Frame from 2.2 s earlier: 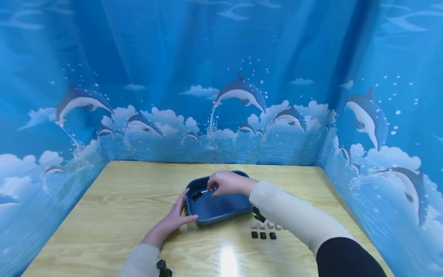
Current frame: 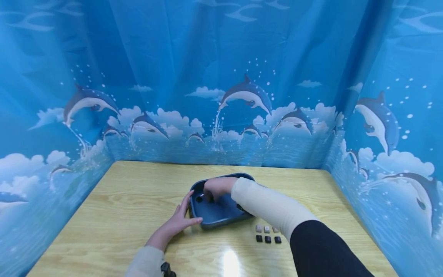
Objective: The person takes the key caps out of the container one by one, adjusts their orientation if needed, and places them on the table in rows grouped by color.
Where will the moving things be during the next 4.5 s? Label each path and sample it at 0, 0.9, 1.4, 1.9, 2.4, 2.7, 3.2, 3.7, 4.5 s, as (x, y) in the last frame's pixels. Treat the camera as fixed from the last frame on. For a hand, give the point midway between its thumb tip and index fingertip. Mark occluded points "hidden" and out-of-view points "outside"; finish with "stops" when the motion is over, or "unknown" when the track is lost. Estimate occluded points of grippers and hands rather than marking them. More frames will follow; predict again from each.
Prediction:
black keycap: (210, 199) (229, 195) (242, 196) (255, 199) (272, 208) (280, 214) (286, 228) (287, 237) (286, 238)
right hand: (210, 201) (227, 197) (239, 197) (252, 200) (271, 209) (279, 216) (286, 230) (287, 238) (286, 240)

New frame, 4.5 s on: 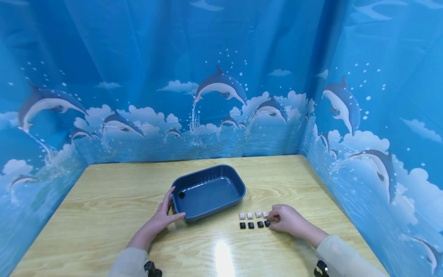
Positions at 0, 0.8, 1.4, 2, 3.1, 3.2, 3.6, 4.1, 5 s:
black keycap: (181, 195) (181, 195) (181, 195) (181, 195) (181, 195) (181, 195) (181, 195) (184, 195) (192, 192)
right hand: (267, 225) (260, 212) (238, 200) (213, 193) (185, 192) (184, 193) (181, 197) (182, 200) (190, 195)

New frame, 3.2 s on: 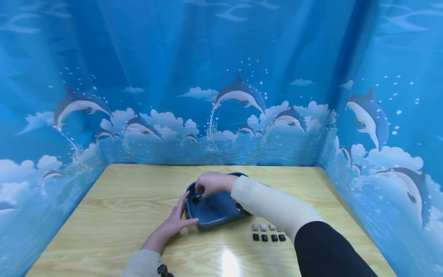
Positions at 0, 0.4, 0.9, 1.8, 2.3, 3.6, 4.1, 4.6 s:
black keycap: (195, 200) (195, 200) (198, 200) (207, 197) (218, 194) (251, 199) (268, 208) (284, 220)
right hand: (198, 198) (195, 202) (196, 204) (204, 200) (216, 195) (249, 201) (267, 209) (283, 221)

